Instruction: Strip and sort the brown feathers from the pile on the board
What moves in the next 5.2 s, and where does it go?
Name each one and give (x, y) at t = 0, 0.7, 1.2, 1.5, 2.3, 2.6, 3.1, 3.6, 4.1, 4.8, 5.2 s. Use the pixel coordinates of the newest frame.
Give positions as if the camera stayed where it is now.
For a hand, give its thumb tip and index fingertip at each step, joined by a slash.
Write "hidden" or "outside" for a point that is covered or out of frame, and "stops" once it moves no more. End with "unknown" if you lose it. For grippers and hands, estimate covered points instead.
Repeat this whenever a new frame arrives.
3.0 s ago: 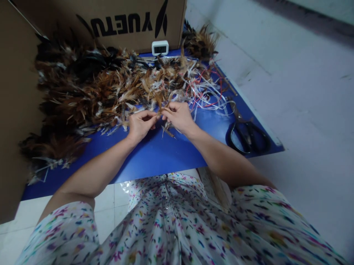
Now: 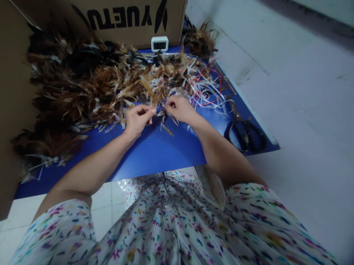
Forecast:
bunch of brown feathers: (155, 98) (157, 99) (159, 100) (148, 94) (157, 99) (158, 100) (158, 100) (158, 100) (149, 94) stops
right hand: (167, 107)/(165, 109) (165, 112)/(163, 111) (165, 114)/(162, 113) (172, 103)/(169, 100) (161, 103)/(161, 104) (162, 107)/(161, 109) (162, 109)/(160, 110) (162, 109)/(160, 110) (163, 121)/(166, 121) (168, 107)/(170, 106) (164, 105)/(170, 103)

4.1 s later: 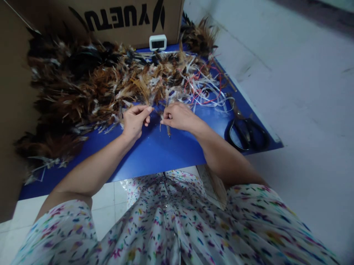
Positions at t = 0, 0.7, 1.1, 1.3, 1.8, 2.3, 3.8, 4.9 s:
bunch of brown feathers: (147, 94) (146, 94) (145, 93) (147, 95) (156, 100) (159, 100) (151, 98) (150, 97)
small grey-brown feather: (169, 131) (169, 131) (169, 131) (169, 131) (169, 131) (169, 131) (169, 131) (164, 112)
left hand: (154, 106)/(150, 110) (155, 106)/(150, 110) (155, 107)/(151, 110) (156, 108)/(151, 111) (161, 116)/(156, 116) (162, 117)/(158, 118) (158, 111)/(154, 113) (159, 113)/(155, 114)
right hand: (162, 120)/(165, 120) (166, 107)/(168, 106) (162, 104)/(169, 102) (166, 102)/(172, 102) (157, 105)/(164, 107) (155, 110)/(165, 111) (168, 119)/(166, 117) (166, 109)/(164, 110)

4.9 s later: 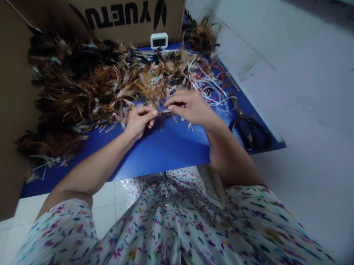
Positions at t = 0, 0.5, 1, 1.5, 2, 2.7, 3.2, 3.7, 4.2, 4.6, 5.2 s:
bunch of brown feathers: (152, 96) (154, 97) (154, 97) (155, 98) (156, 97) (157, 97) (157, 97) (154, 96) (159, 96) stops
left hand: (160, 111)/(156, 113) (162, 113)/(157, 115) (162, 114)/(157, 116) (163, 114)/(158, 116) (162, 113)/(158, 116) (163, 116)/(159, 117) (163, 116)/(160, 117) (159, 113)/(155, 113) (157, 114)/(158, 115) (160, 115)/(159, 115) (163, 118)/(162, 120)
right hand: (168, 108)/(165, 109) (167, 105)/(165, 109) (167, 104)/(164, 107) (165, 106)/(161, 108) (164, 106)/(162, 110) (165, 108)/(162, 113) (162, 107)/(160, 107) (157, 110)/(164, 105) (151, 115)/(162, 112) (152, 112)/(160, 112) (154, 116)/(163, 115)

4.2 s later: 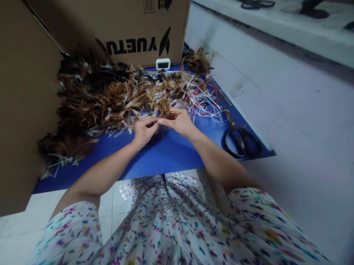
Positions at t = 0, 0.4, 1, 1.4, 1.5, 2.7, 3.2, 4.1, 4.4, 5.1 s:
bunch of brown feathers: (163, 107) (165, 108) (165, 109) (165, 109) (165, 109) (151, 102) (154, 104) (160, 106) stops
left hand: (161, 122)/(161, 123) (163, 123)/(162, 123) (166, 125)/(165, 128) (166, 127)/(165, 128) (166, 126)/(165, 127) (157, 111)/(154, 116) (161, 115)/(159, 119) (163, 120)/(161, 121) stops

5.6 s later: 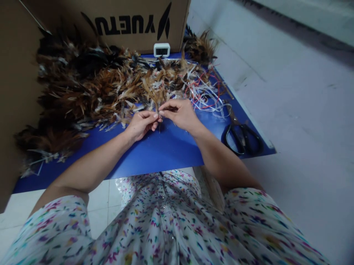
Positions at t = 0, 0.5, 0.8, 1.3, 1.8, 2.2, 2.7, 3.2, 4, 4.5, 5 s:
bunch of brown feathers: (157, 99) (156, 98) (147, 94) (146, 94) (150, 94) (152, 96) (149, 94) (149, 93) (146, 93) (153, 97) (155, 99)
thin dark feather: (160, 127) (160, 127) (160, 124) (157, 116) (160, 110) hidden hidden hidden hidden hidden hidden
left hand: (161, 115)/(159, 118) (161, 113)/(158, 116) (155, 105)/(152, 110) (154, 105)/(151, 110) (157, 108)/(154, 111) (159, 111)/(155, 114) (154, 108)/(152, 111) (155, 109)/(153, 111) (151, 107)/(151, 110) (156, 110)/(154, 114) (159, 113)/(156, 118)
right hand: (160, 112)/(158, 112) (164, 105)/(165, 101) (166, 117)/(161, 118) (164, 113)/(162, 115) (168, 107)/(164, 110) (168, 107)/(164, 109) (170, 103)/(168, 107) (168, 104)/(167, 108) (165, 100)/(169, 101) (154, 110)/(158, 111) (159, 105)/(163, 107)

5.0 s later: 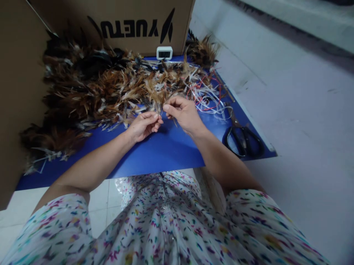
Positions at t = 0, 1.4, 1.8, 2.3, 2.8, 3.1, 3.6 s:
right hand: (162, 106)/(166, 108) (160, 110)/(164, 111) (156, 120)/(161, 111) (155, 114)/(163, 118) (156, 112)/(160, 116) (155, 112)/(161, 115) (158, 113)/(162, 104)

